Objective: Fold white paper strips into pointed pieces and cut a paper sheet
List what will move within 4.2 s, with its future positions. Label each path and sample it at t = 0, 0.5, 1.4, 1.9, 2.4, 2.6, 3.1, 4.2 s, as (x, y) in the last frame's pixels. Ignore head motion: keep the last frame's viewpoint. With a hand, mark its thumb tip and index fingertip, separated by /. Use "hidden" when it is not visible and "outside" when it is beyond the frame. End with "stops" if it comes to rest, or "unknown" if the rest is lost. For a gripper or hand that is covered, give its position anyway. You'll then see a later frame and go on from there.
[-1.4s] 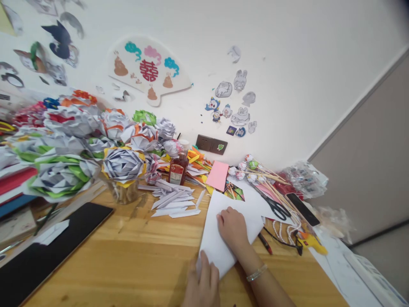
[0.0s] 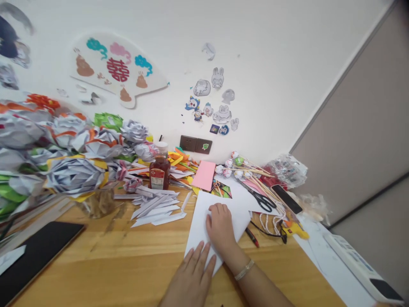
white paper sheet: (213, 229) (212, 228) (214, 229) (212, 238) (212, 235) (211, 236) (211, 236) (207, 240)
left hand: (210, 299)/(215, 259) outside/(217, 259) outside/(214, 260) unknown
right hand: (210, 216)/(208, 212) (232, 208)/(229, 207) (213, 224)/(208, 220) (214, 226)/(207, 224) (206, 232)/(202, 230) (208, 230)/(201, 224) (189, 240)/(184, 240) (208, 223)/(211, 211)

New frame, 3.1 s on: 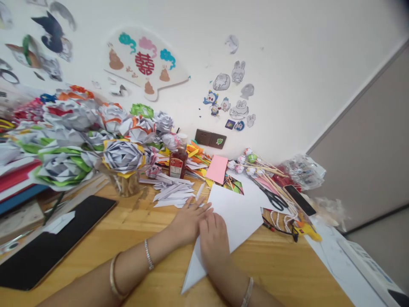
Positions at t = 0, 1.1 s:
right hand: (204, 224)/(199, 224) (221, 211)/(224, 201)

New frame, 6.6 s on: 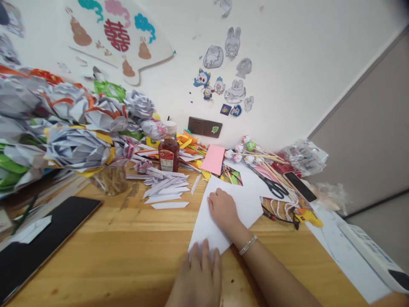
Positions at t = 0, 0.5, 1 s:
left hand: (225, 284)/(216, 243) (225, 248)/(213, 215) (223, 248)/(212, 215)
right hand: (210, 197)/(211, 201) (210, 197)/(212, 200) (218, 202)/(217, 199)

